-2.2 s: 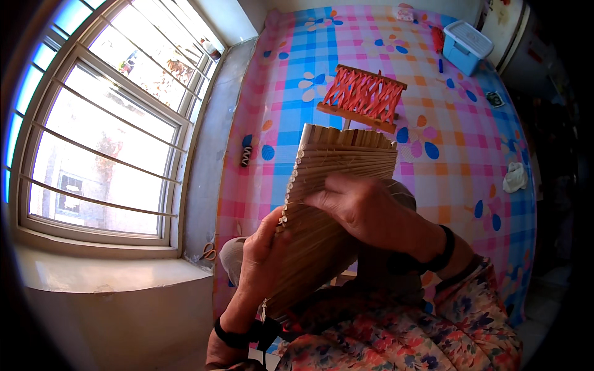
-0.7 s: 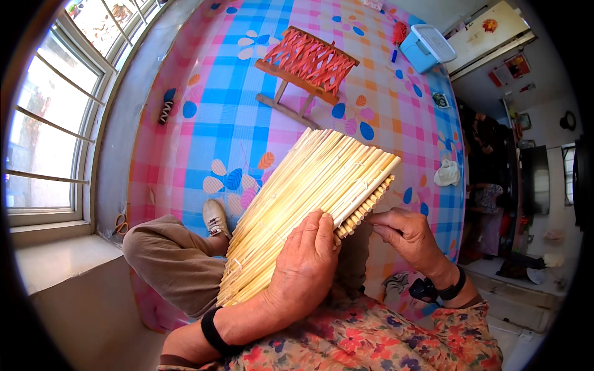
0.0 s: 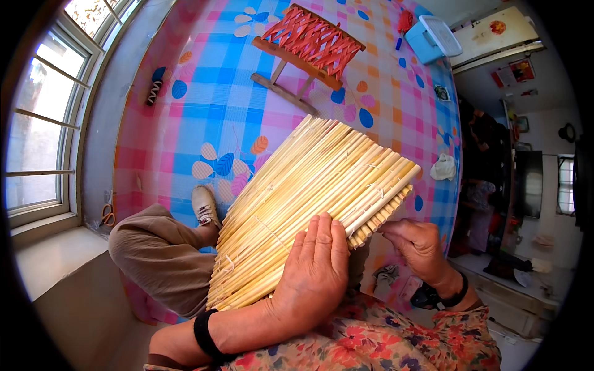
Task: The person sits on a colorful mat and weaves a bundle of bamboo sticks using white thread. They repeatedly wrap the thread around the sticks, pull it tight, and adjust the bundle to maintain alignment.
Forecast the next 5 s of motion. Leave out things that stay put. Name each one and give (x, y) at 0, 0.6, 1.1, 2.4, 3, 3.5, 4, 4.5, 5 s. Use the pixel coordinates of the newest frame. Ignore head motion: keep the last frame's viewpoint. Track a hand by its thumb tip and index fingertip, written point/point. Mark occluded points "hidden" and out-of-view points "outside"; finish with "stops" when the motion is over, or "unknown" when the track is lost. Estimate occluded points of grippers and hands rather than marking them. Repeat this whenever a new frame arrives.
woven bamboo stick panel: (297, 197) (301, 193) (305, 192) (302, 178) (294, 155) (280, 163) (269, 159) (270, 158) (270, 163)
needle with white thread: (376, 229) hidden hidden hidden (348, 216) (309, 166) (269, 150) (271, 153) (274, 155)
left hand: (334, 252)/(334, 222) (334, 257)/(333, 224) (335, 260)/(332, 224) (311, 194)/(291, 199) (281, 164)/(262, 176) (241, 151)/(233, 142) (233, 151)/(229, 141) (238, 152)/(232, 145) (242, 156)/(235, 148)
right hand: (389, 237)/(378, 225) (381, 241)/(374, 229) (377, 237)/(369, 224) (333, 197)/(345, 191) (364, 222)/(371, 218) (328, 179)/(328, 172) (284, 167)/(280, 152) (289, 175)/(284, 160) (292, 175)/(285, 157)

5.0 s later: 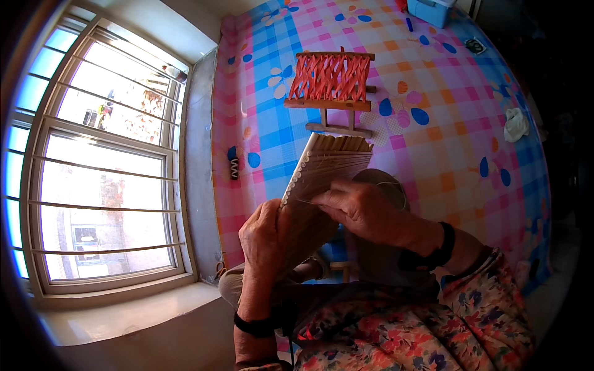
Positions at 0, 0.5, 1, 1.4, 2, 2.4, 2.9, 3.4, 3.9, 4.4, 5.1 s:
woven bamboo stick panel: (310, 206) (312, 207) (338, 222) (341, 231) (342, 230) (344, 228) (346, 228) (351, 224) (353, 221) (350, 217) (350, 217)
needle with white thread: (305, 201) (311, 204) (361, 239) hidden hidden hidden hidden hidden hidden hidden hidden
left hand: (286, 208)/(281, 204) (292, 211)/(286, 207) (345, 250)/(334, 239) (374, 265)/(354, 249) (367, 272)/(360, 252) (370, 273)/(361, 253) (374, 265)/(361, 251) (386, 255)/(365, 252) (376, 252)/(361, 255) (380, 246)/(361, 252) (378, 241)/(361, 250)
right hand: (325, 211)/(314, 199) (329, 209)/(325, 205) (382, 248)/(370, 236) (411, 258)/(401, 247) (418, 260)/(406, 246) (411, 260)/(398, 246) (406, 254)/(398, 241) (407, 251)/(403, 244) (402, 241)/(410, 237) (397, 234)/(401, 231) (402, 233)/(407, 230)

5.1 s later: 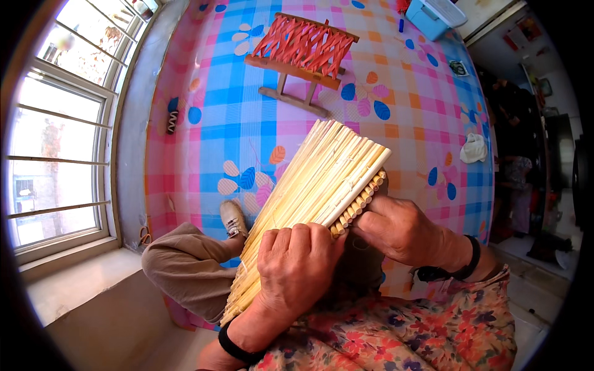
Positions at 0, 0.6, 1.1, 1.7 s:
woven bamboo stick panel: (303, 202) (261, 175) (241, 174) (238, 172)
needle with white thread: hidden (254, 178) (214, 166) (212, 167)
left hand: (331, 234)/(314, 244) (226, 187)/(216, 190) (201, 175)/(195, 178) (199, 174)/(195, 178)
right hand: (361, 230)/(368, 229) (284, 196)/(275, 180) (236, 182)/(224, 165) (234, 183)/(219, 168)

